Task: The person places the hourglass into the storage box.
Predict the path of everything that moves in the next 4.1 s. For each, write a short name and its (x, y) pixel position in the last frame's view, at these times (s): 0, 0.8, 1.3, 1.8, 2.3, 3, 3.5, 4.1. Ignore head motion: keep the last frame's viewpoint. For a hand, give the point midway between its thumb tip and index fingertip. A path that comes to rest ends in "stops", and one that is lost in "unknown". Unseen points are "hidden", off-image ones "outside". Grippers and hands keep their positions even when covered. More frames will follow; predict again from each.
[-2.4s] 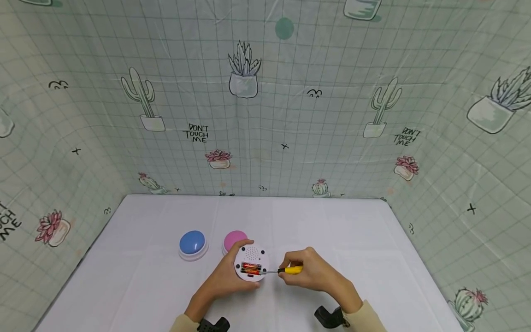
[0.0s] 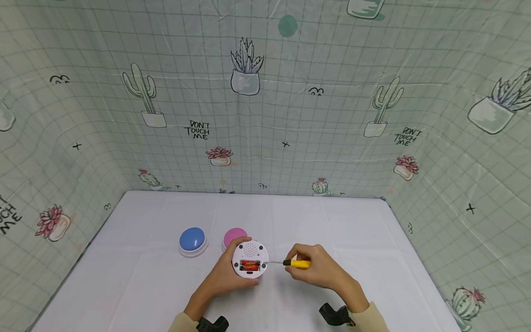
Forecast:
yellow-handled screwdriver: (290, 263) (315, 254) (329, 252) (345, 251) (360, 253) (366, 257) stops
right hand: (289, 265) (313, 254) (327, 251) (342, 250) (357, 251) (364, 256) stops

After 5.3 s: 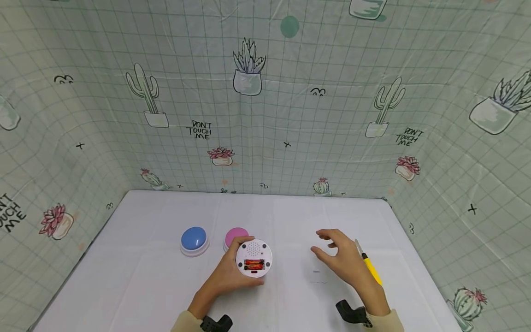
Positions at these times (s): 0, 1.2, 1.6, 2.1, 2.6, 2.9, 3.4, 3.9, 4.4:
red and black battery: (254, 267) (257, 267) (256, 267) (257, 266) (256, 266) (256, 265) (257, 266) (274, 258) (287, 246)
right hand: (316, 240) (267, 264) (267, 263) (266, 265) (264, 265) (263, 264) (266, 264) (281, 257) (293, 246)

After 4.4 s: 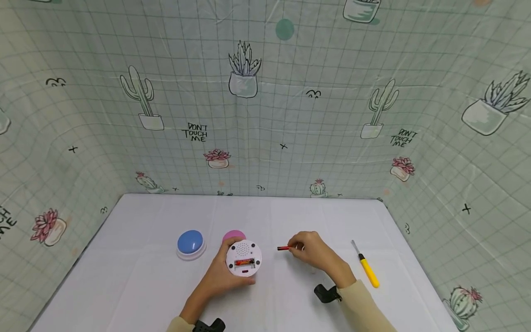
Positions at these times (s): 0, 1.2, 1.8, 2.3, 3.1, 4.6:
white round buzzer with open battery compartment: (244, 258) (247, 258) (250, 258) (253, 258) (255, 258) (247, 257)
red and black battery: (244, 262) (248, 261) (251, 261) (254, 261) (255, 262) (271, 252)
right hand: (291, 248) (287, 244) (286, 240) (274, 246) (262, 260) (277, 251)

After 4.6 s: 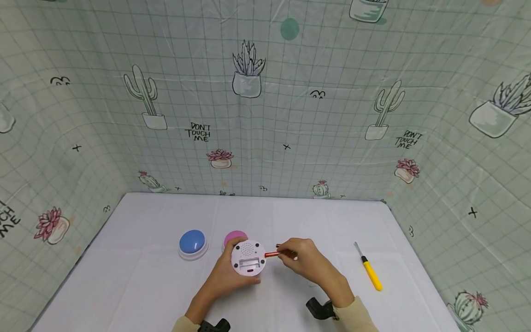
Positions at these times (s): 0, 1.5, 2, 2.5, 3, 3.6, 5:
white round buzzer with open battery compartment: (249, 258) (248, 257) (249, 259) (250, 259) (255, 265) (262, 259) (263, 225)
red and black battery: (273, 254) (283, 253) stops
left hand: (255, 257) (254, 256) (255, 256) (256, 256) (259, 262) (264, 258) (262, 225)
right hand: (280, 253) (289, 252) (290, 253) (293, 251) (275, 252) (271, 257) (272, 225)

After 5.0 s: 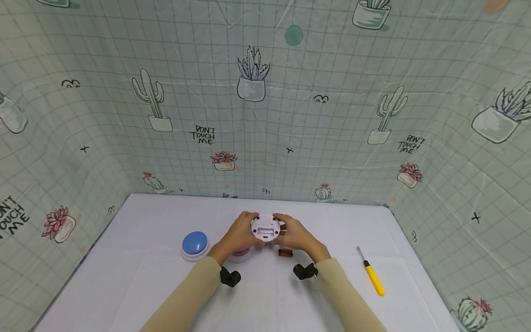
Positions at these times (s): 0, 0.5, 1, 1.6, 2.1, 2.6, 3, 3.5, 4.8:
pink button buzzer with white base: (240, 253) (240, 253) (240, 253) (240, 253) (240, 253) (240, 253) (235, 245) (235, 254) (262, 236)
left hand: (264, 227) (265, 226) (263, 224) (240, 231) (229, 242) (232, 244) (234, 248) (236, 257) (259, 236)
right hand: (274, 227) (275, 226) (273, 226) (276, 222) (258, 243) (248, 250) (248, 249) (248, 257) (270, 239)

